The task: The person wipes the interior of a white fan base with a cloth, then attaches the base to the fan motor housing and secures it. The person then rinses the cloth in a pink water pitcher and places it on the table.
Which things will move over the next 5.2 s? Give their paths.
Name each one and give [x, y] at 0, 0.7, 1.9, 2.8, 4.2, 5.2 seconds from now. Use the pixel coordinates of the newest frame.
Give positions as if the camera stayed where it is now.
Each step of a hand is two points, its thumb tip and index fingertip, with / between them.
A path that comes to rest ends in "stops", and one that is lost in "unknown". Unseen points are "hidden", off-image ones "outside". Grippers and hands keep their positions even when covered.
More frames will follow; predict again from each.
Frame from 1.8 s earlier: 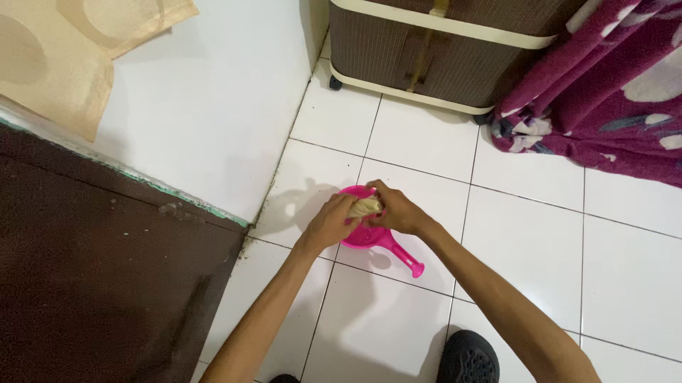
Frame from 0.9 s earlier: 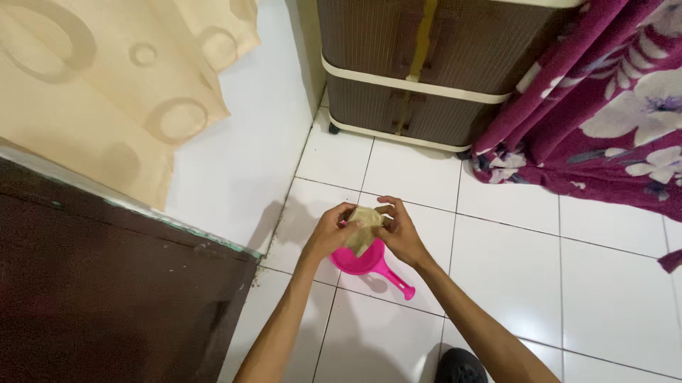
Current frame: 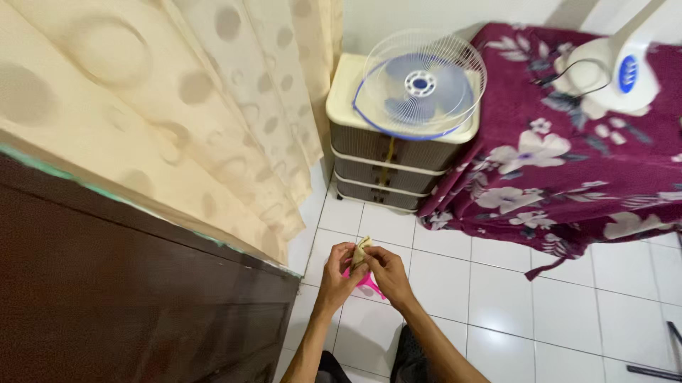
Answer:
beige cloth: [360, 253] [359, 259] [611, 173] [622, 72] [634, 6] outside
left hand: [368, 266]/[356, 245] [316, 231]/[326, 216] [599, 182]/[570, 171] [600, 43]/[582, 68] [611, 11]/outside outside
right hand: [367, 257]/[361, 252] [413, 239]/[400, 243] [654, 148]/[626, 159] [666, 58]/[644, 70] [670, 12]/[661, 5] outside

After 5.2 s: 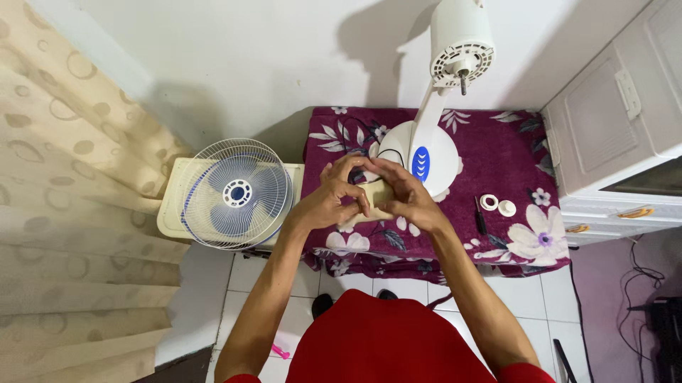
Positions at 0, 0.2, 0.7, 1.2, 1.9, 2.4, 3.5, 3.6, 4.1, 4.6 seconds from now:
beige cloth: [371, 202] [372, 214] [378, 226] [374, 211] [355, 204] [353, 203] [364, 196] stops
left hand: [363, 216]/[361, 217] [364, 213]/[365, 214] [373, 219]/[382, 203] [353, 224]/[356, 221] [350, 211]/[357, 205] [347, 205]/[349, 200] [353, 193]/[352, 191] [354, 194]/[353, 192] [346, 199]/[346, 185] [346, 193]/[349, 185]
right hand: [383, 206]/[374, 161] [378, 208]/[370, 162] [378, 217]/[371, 198] [384, 198]/[387, 198] [355, 217]/[355, 203] [350, 227]/[350, 207] [372, 193]/[378, 186] [371, 192]/[374, 186] [369, 204]/[372, 189] [368, 207]/[366, 200]

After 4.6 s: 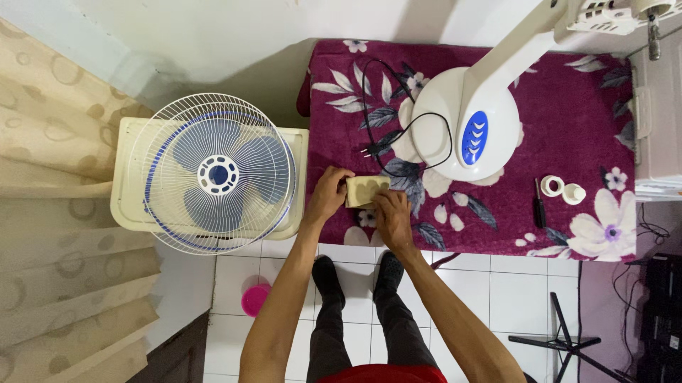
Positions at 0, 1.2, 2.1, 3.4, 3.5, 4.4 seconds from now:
beige cloth: [368, 190] [364, 190] [365, 182] [388, 194] [386, 193] [454, 103]
white wire fan grille: [217, 174] [217, 174] [236, 162] [321, 127] [325, 131] [380, 175]
left hand: [346, 185]/[352, 174] [357, 206]/[354, 189] [197, 214]/[169, 216] [261, 192]/[228, 178] [261, 195]/[231, 178] [277, 238]/[262, 197]
right hand: [378, 207]/[374, 197] [366, 217]/[369, 195] [285, 183]/[297, 166] [405, 196]/[406, 180] [400, 196]/[402, 177] [460, 122]/[475, 102]

